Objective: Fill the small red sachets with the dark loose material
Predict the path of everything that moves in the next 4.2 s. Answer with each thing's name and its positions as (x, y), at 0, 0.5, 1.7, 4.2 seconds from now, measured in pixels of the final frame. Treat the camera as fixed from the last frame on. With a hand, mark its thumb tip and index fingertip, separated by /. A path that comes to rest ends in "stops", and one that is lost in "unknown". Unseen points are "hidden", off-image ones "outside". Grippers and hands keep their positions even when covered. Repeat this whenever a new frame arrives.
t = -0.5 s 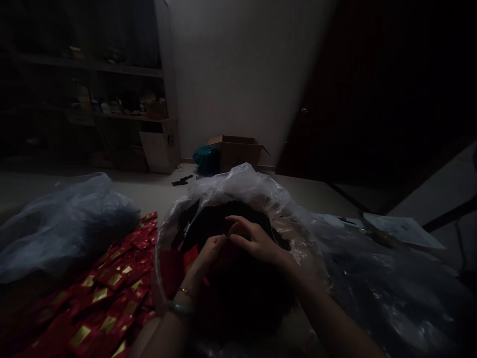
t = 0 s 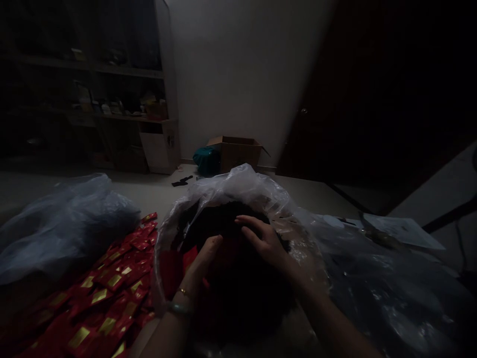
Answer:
red sachet with gold label: (224, 263) (224, 267) (229, 254) (239, 274)
right hand: (242, 229)/(235, 219) (247, 258)/(237, 247) (240, 222)/(237, 219) (241, 263)/(241, 269)

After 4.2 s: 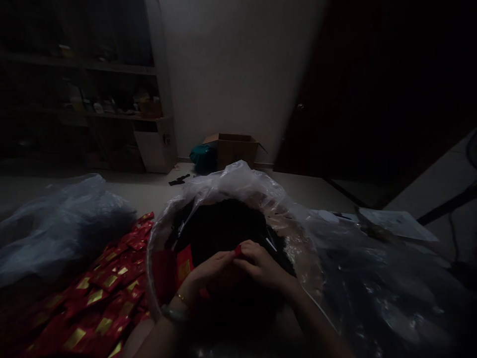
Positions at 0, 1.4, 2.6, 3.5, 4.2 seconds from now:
red sachet with gold label: (231, 272) (232, 266) (243, 254) (249, 262) (236, 279)
left hand: (237, 252)/(243, 263) (233, 241)/(234, 257) (243, 280)/(236, 283) (232, 242)/(236, 244) (235, 251)/(236, 257)
right hand: (233, 261)/(233, 267) (238, 247)/(239, 233) (255, 231)/(261, 242) (254, 249)/(258, 256) (239, 256)/(238, 259)

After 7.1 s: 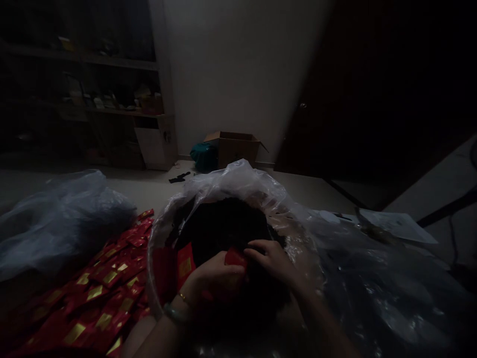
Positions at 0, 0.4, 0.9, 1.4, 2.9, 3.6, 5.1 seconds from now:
red sachet with gold label: (231, 272) (230, 271) (231, 270) (231, 269) (230, 266) (269, 265) hidden
black handheld heat sealer: (250, 254) (246, 243) (247, 245) (247, 243) hidden (289, 262) (289, 262)
left hand: (247, 269)/(247, 272) (231, 237)/(245, 264) (230, 238)/(241, 261) (230, 238)/(242, 261) (233, 240)/(232, 247) (219, 233)/(227, 237) unknown

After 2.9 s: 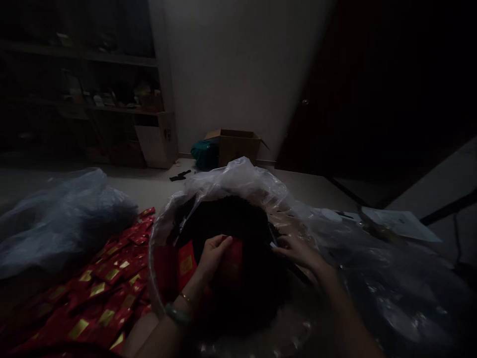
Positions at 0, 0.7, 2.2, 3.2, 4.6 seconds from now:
red sachet with gold label: (231, 264) (271, 263) hidden hidden hidden
red sachet with gold label: (186, 262) (186, 262) hidden (239, 262) (227, 247)
left hand: (234, 238)/(233, 245) (220, 231)/(228, 235) unknown

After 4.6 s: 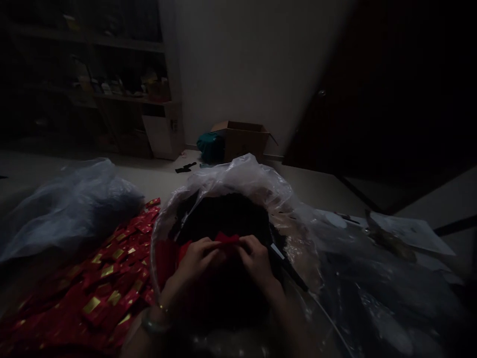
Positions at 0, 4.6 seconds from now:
right hand: (238, 243)/(234, 245) (225, 239)/(225, 236)

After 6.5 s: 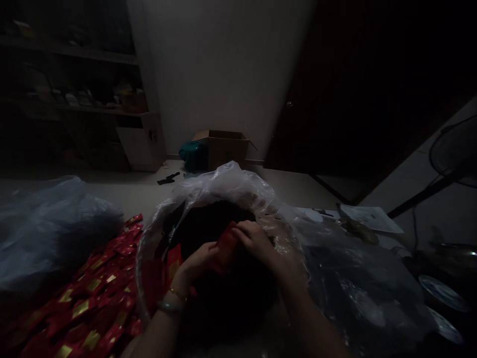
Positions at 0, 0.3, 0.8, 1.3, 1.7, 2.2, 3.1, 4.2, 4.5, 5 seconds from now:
red sachet with gold label: (226, 247) (235, 249) (235, 251) (229, 263) (225, 261) (222, 259) (220, 263) stops
left hand: (225, 251)/(231, 251) (232, 269)/(229, 274) (233, 270)/(236, 265) (237, 257)/(239, 250) (231, 243)/(233, 240) (224, 238)/(224, 246) (216, 232)/(232, 252) (216, 235)/(231, 247) (227, 243)/(234, 251) (228, 253)/(233, 257)
right hand: (232, 230)/(231, 235) (242, 231)/(244, 238) (238, 235)/(241, 241) (231, 240)/(227, 239) (230, 243)/(225, 237) (227, 238)/(227, 237) (229, 239)/(230, 242) (223, 248)/(228, 251) (225, 246)/(227, 251) (225, 242)/(229, 245)

